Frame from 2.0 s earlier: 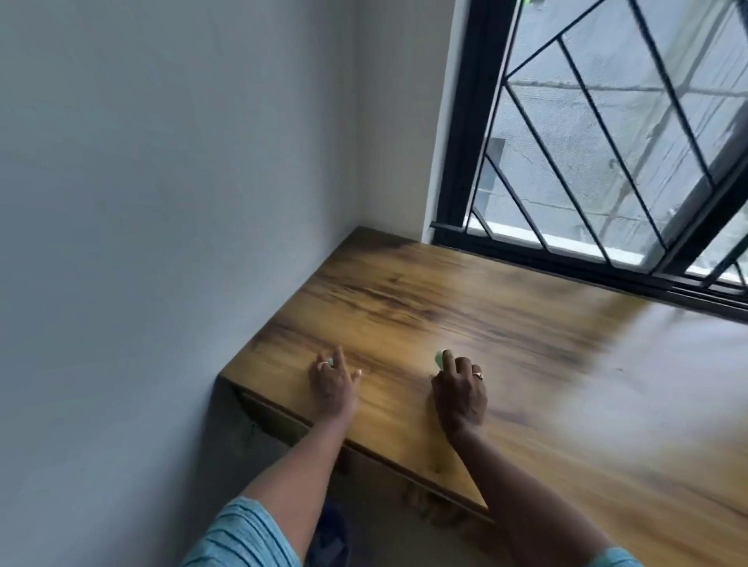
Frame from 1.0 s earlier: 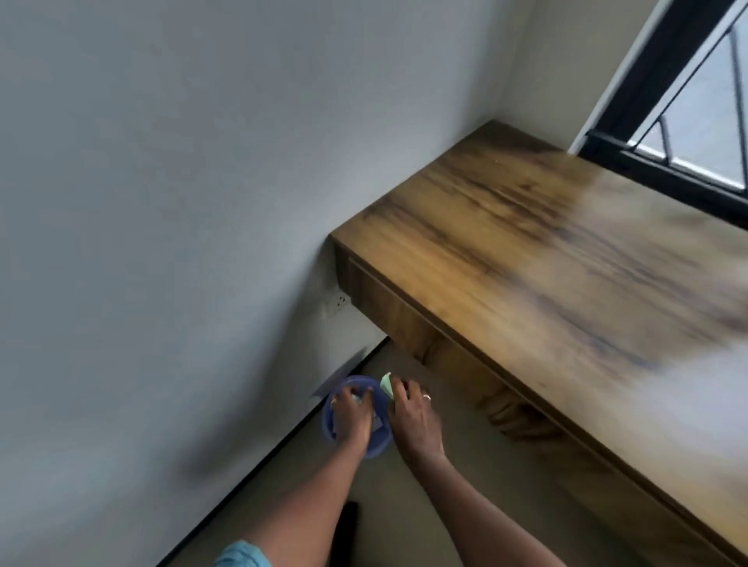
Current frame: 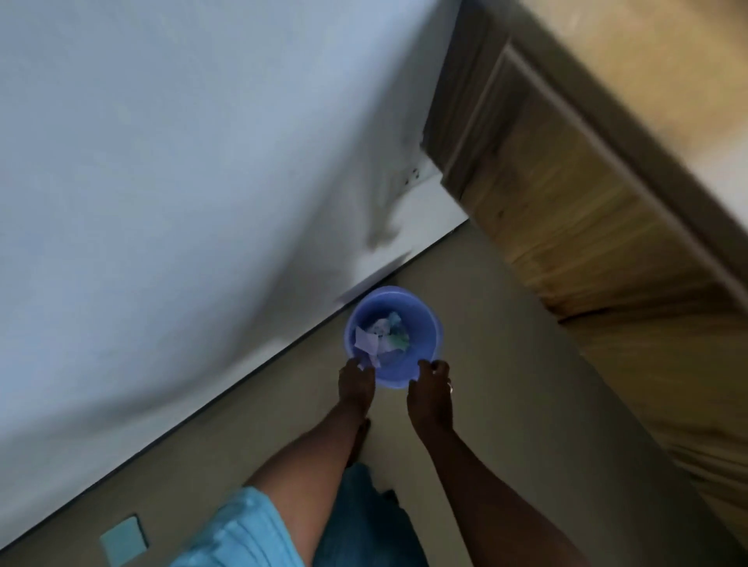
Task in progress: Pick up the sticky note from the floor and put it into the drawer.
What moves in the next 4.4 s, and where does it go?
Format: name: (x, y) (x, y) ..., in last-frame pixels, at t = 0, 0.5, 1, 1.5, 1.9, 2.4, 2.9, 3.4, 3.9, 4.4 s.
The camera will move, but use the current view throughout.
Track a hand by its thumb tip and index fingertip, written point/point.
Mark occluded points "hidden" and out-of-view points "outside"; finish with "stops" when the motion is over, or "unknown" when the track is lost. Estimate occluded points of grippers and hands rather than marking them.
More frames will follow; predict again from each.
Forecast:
blue sticky note pad: (123, 541) (123, 541) (123, 541) (123, 541) (123, 541) (118, 544) (137, 548) (129, 563) (122, 562) outside
left hand: (367, 367)/(368, 369) (348, 435)/(353, 411) outside outside outside outside outside outside outside outside
right hand: (416, 381)/(417, 363) (401, 416)/(395, 379) outside outside outside (127, 565)/(109, 532) (133, 548)/(127, 523) outside/(132, 538) (122, 560)/(127, 550) outside

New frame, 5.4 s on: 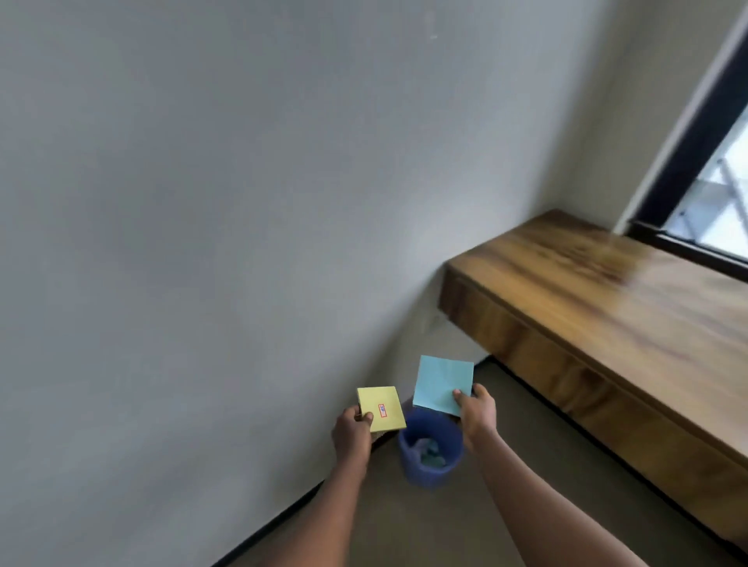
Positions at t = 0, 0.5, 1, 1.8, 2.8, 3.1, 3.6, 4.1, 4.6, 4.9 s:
yellow sticky note pad: (381, 408) (528, 311) (542, 277) stops
blue sticky note pad: (443, 385) (591, 326) (594, 296) stops
left hand: (368, 418)/(362, 413) (520, 316)/(506, 310) (535, 280)/(523, 277) (507, 304)/(494, 297) outside outside outside outside outside outside
right hand: (456, 394)/(454, 391) (604, 333)/(606, 334) (607, 300)/(610, 303) (555, 293)/(550, 283) outside outside outside outside outside outside

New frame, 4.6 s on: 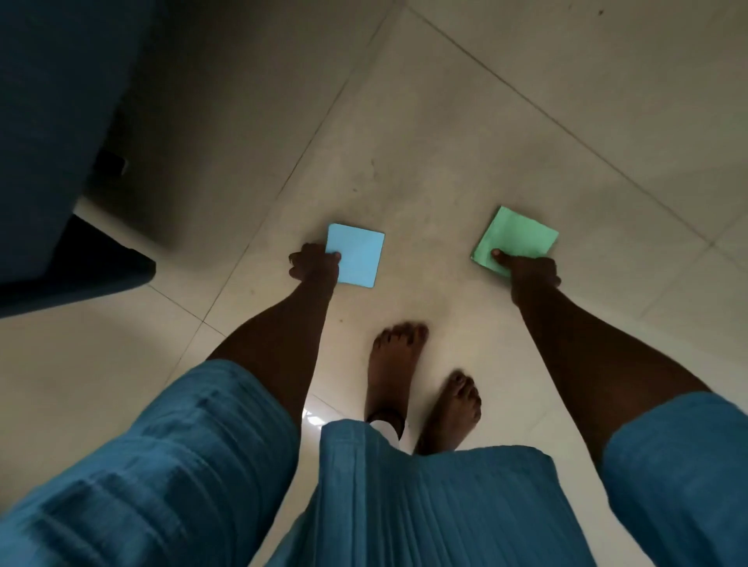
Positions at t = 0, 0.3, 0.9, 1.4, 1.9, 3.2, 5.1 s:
blue sticky note pad: (354, 255) (377, 262) (633, 447) hidden hidden hidden hidden
green sticky note pad: (514, 242) (512, 257) outside hidden hidden hidden hidden
left hand: (334, 248)/(313, 249) (357, 264)/(339, 251) (599, 445)/(567, 386) unknown
right hand: (492, 248)/(533, 264) (502, 269)/(513, 260) outside unknown

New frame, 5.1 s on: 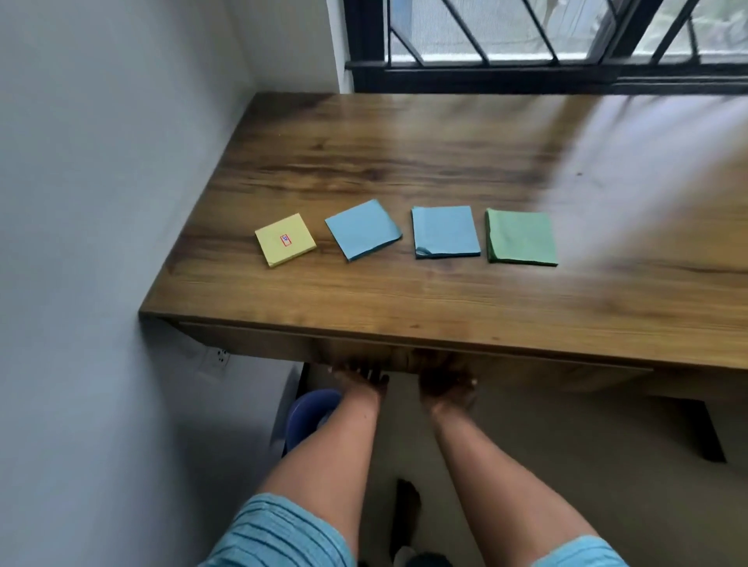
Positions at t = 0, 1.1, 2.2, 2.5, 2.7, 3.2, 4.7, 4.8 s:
wooden desk drawer: (403, 360) (401, 389) (394, 426) (396, 446) (394, 457) (394, 480) (402, 428) (402, 428)
left hand: (343, 359)/(360, 348) (373, 479)/(352, 422) outside outside outside outside (438, 236)/(417, 209) (434, 239)/(413, 210)
right hand: (456, 359)/(438, 351) (442, 514)/(484, 474) outside outside outside outside (504, 243)/(562, 243) (500, 248)/(560, 246)

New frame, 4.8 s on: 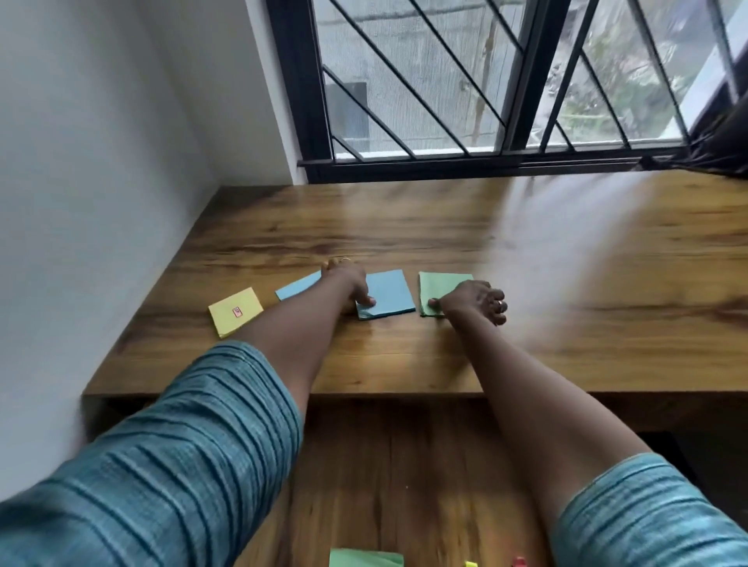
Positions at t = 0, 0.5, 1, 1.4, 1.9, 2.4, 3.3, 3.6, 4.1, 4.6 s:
yellow sticky note pad: (236, 311) (236, 311) (236, 311) (236, 311) (236, 311) (236, 311) (234, 312) (236, 311) (266, 314) (348, 285)
blue sticky note pad: (385, 293) (385, 309) (389, 461) (375, 479) (380, 479) (367, 487) stops
green sticky note pad: (445, 292) (457, 310) (480, 451) (487, 481) (484, 467) (491, 465) stops
left hand: (375, 302)/(356, 277) (361, 297)/(353, 286) (363, 472)/(351, 445) (356, 502)/(334, 459) (383, 505)/(354, 478) (353, 478)/(338, 454) (214, 321)/(197, 306) (236, 323)/(214, 296) (240, 309)/(239, 297) (305, 302)/(283, 276)
right hand: (432, 304)/(483, 298) (483, 326)/(494, 317) (505, 480)/(518, 454) (514, 506)/(528, 484) (509, 495)/(525, 473) (476, 474)/(482, 448) (239, 329)/(248, 318) (243, 315)/(251, 301) (278, 314)/(290, 308) (354, 296)/(358, 292)

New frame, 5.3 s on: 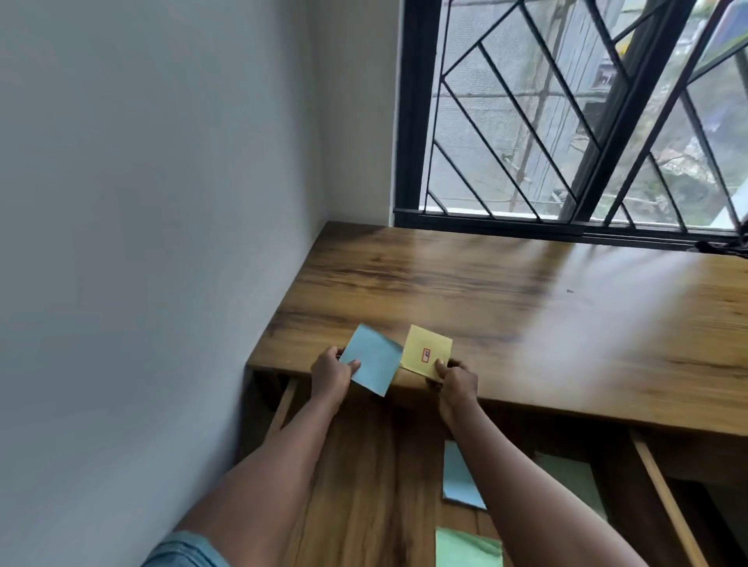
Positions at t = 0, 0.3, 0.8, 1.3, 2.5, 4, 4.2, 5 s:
yellow sticky note pad: (427, 353) (404, 459) outside outside outside outside outside hidden
blue sticky note pad: (372, 359) (330, 483) (303, 557) outside outside outside outside hidden
wooden desk drawer: (432, 497) (432, 497) (432, 497) (432, 497) (432, 497) hidden (443, 494) (435, 435)
left hand: (358, 360)/(344, 352) (322, 472)/(310, 449) (325, 539)/(289, 505) (313, 566)/(279, 521) outside/(298, 541) unknown
right hand: (432, 367)/(434, 361) (413, 459)/(416, 455) (410, 542)/(410, 547) (401, 563)/(408, 557) outside unknown

